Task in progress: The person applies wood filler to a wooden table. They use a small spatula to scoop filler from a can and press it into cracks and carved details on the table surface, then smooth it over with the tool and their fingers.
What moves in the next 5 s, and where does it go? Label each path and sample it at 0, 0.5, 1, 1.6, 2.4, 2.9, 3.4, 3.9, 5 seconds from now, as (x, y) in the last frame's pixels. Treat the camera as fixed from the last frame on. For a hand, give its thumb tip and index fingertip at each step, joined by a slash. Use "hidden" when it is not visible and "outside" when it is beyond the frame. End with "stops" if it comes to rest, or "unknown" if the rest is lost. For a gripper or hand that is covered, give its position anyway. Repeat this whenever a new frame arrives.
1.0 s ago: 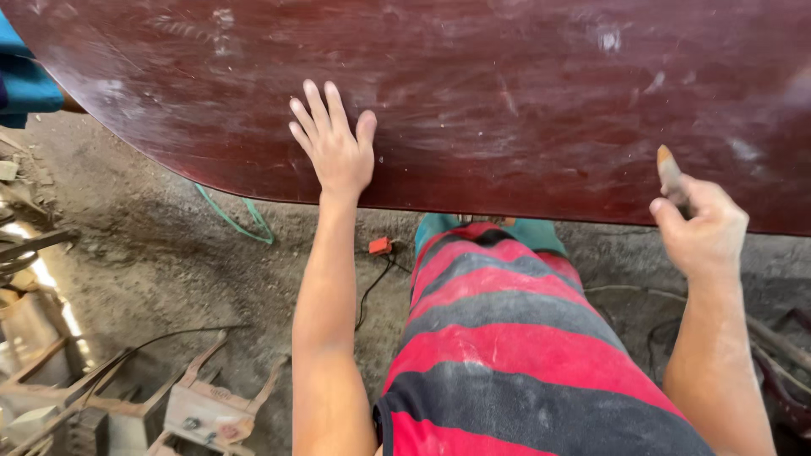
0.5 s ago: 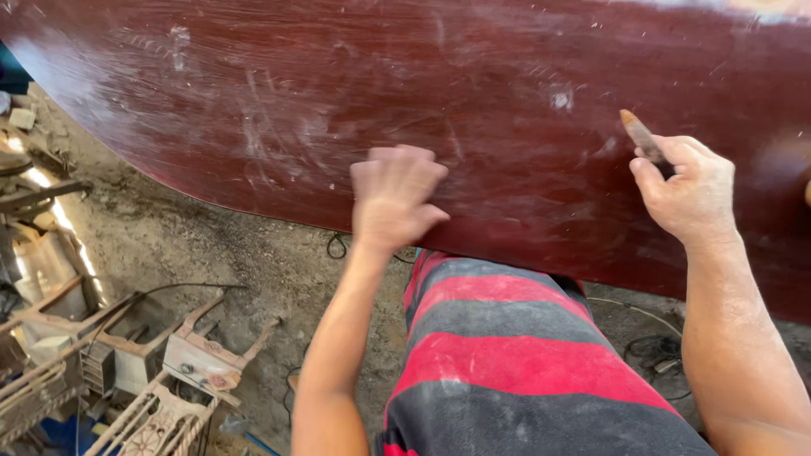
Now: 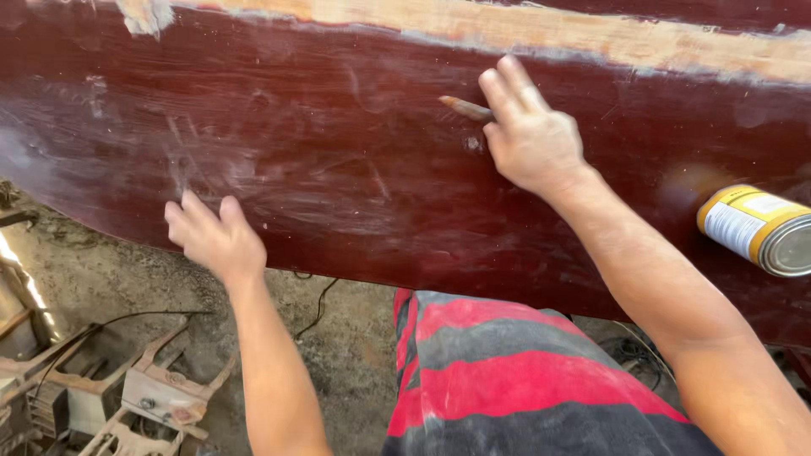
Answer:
small metal spatula: (471, 110) (516, 83) (500, 82) (501, 86) (501, 81) (503, 81) (495, 84) (500, 84) (497, 130)
left hand: (223, 201)/(184, 194) (235, 91)/(183, 94) (233, 92)/(182, 92) (234, 90)/(183, 90) (235, 92)/(183, 93) (233, 90)/(181, 90) stops
right hand: (490, 136)/(481, 94) (543, 107)/(529, 82) (532, 97)/(516, 87) (532, 98)/(521, 91) (532, 94)/(521, 88) (538, 94)/(527, 89) (531, 95)/(518, 89) (532, 99)/(518, 90) (531, 138)/(516, 125)

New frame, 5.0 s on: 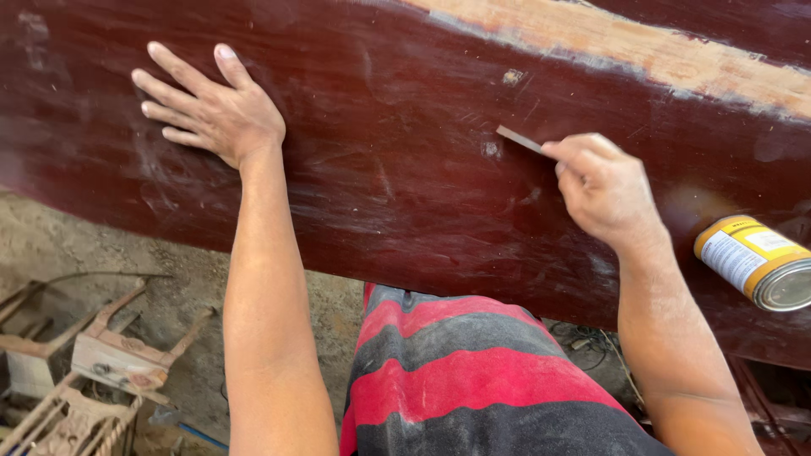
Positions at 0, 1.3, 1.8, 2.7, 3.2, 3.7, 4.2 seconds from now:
small metal spatula: (528, 143) (373, 263) (440, 297) (266, 170) outside outside outside
left hand: (216, 53)/(146, 49) (234, 82)/(158, 51) (276, 204)/(229, 160) (47, 133)/outside outside outside outside
right hand: (565, 158)/(551, 142) (384, 280)/(385, 265) (448, 310)/(451, 299) (270, 193)/(272, 177) outside outside outside

